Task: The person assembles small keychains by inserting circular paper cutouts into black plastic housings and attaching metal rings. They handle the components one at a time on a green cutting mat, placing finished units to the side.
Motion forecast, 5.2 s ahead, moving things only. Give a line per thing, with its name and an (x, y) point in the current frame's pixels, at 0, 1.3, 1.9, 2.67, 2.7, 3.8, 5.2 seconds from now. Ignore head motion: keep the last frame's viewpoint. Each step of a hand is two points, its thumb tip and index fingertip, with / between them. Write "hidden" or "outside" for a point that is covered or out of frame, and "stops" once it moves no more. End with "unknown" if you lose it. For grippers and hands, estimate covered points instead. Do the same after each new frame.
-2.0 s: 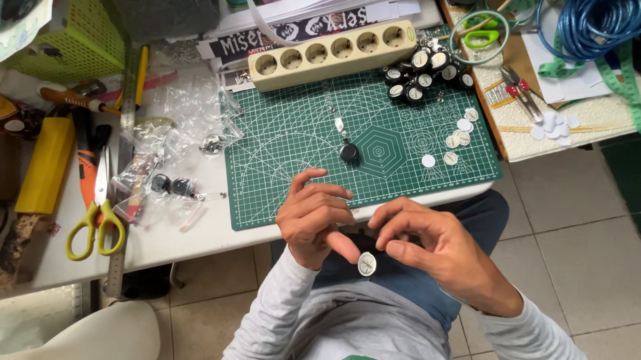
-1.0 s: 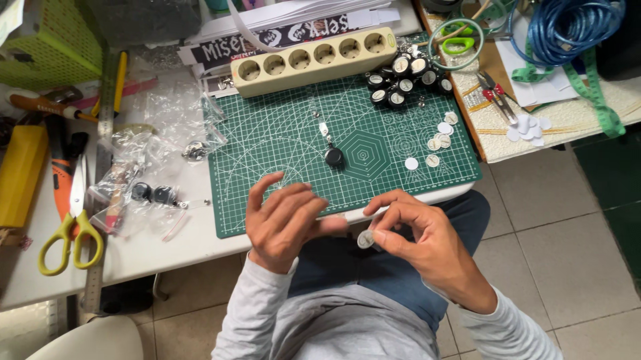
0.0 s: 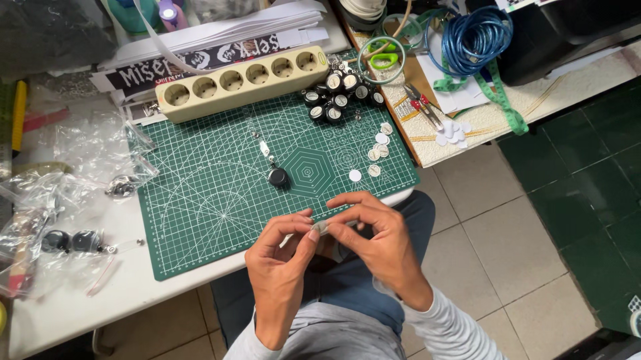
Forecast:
round white printed sticker: (320, 228) (290, 220) (305, 231) (306, 231) (306, 231) (307, 232) (307, 239)
red-handled thread snips: (423, 106) (318, 265) (305, 262) (303, 264) stops
left hand: (315, 234)/(313, 230) (284, 217)/(289, 223) (300, 231)/(299, 235) (301, 232)/(301, 235) (301, 232)/(301, 235) (302, 233)/(301, 238) (302, 237)/(298, 241)
right hand: (334, 227)/(332, 223) (350, 226)/(334, 250) (332, 229)/(326, 255) (331, 226)/(325, 253) (330, 226)/(325, 253) (332, 228)/(328, 254) (332, 230)/(328, 257)

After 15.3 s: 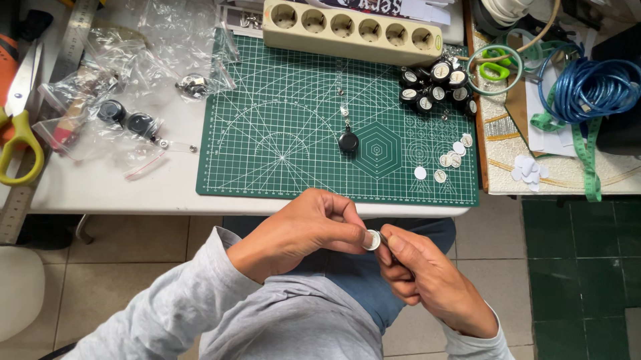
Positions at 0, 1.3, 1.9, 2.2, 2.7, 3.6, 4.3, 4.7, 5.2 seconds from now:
round white printed sticker: (372, 240) (368, 243) (368, 244) (367, 245) (367, 246) (362, 193) (353, 178) (359, 181) (350, 169)
red-handled thread snips: (395, 256) (390, 254) (389, 255) (387, 256) (387, 256) hidden (535, 151) (535, 152) (534, 157)
left hand: (367, 237)/(360, 235) (361, 241)/(357, 240) (359, 242)/(357, 240) (357, 244)/(355, 242) (357, 243)/(355, 243) (350, 192)/(356, 195) (338, 180)/(349, 179) (345, 186)/(351, 183) (338, 173)/(342, 170)
right hand: (392, 234)/(391, 263) (387, 235)/(386, 265) (385, 236)/(386, 266) (385, 237)/(385, 267) (384, 237)/(385, 267) (467, 188)/(449, 190) (519, 154)/(542, 150) (517, 154)/(543, 148) (398, 188)/(401, 169)

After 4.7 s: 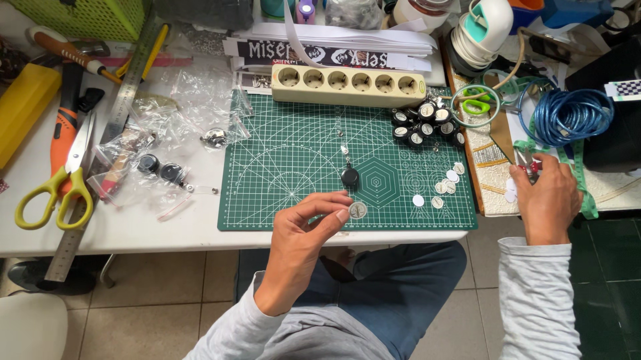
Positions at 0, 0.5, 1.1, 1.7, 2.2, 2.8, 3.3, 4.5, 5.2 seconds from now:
round white printed sticker: (358, 210) (350, 199) (351, 190) (350, 186) (367, 186) (375, 192) (378, 220) (365, 225) (365, 226)
black badge reel with clear strap: (350, 177) (350, 177) (350, 177) (350, 177) (350, 177) (331, 188) (347, 211) (363, 221) (362, 221)
left hand: (344, 216)/(350, 212) (339, 204)/(343, 200) (340, 189)/(346, 190) (340, 187)/(342, 182) (342, 180)/(326, 150) (339, 195)/(335, 173) (339, 209)/(348, 197) (351, 219)/(362, 203) (359, 232)/(362, 206)
right hand: (513, 170)/(536, 162) (397, 213)/(398, 194) (361, 194)/(365, 170) (358, 187)/(368, 163) (377, 184)/(389, 165) (386, 191)/(395, 169) (391, 220)/(399, 189) (376, 227)/(391, 192) (375, 227)/(390, 194)

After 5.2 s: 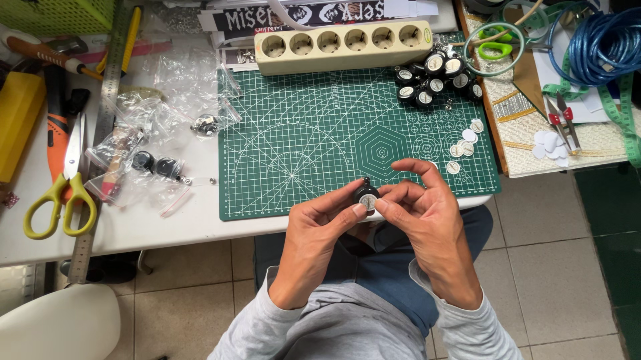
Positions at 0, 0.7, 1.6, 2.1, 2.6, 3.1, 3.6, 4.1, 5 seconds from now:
round white printed sticker: (368, 203) (367, 204) (366, 205) (366, 205) (366, 205) (365, 205) (366, 207) (359, 210) (352, 200)
black badge reel with clear strap: (367, 197) (365, 198) (363, 199) (363, 200) (361, 199) (360, 200) (363, 201) (358, 205) (352, 195)
left hand: (361, 210)/(364, 181) (359, 209)/(363, 183) (357, 211)/(359, 184) (359, 212)/(358, 185) (359, 213)/(356, 186) (358, 216)/(354, 187) (358, 218)/(357, 191) (350, 211)/(355, 190) (346, 193)/(350, 176)
right hand: (378, 203)/(394, 165) (377, 205)/(390, 168) (377, 206)/(389, 170) (376, 204)/(387, 170) (375, 204)/(385, 169) (373, 204)/(387, 169) (374, 207)/(386, 175) (370, 205)/(369, 193) (359, 194)/(356, 188)

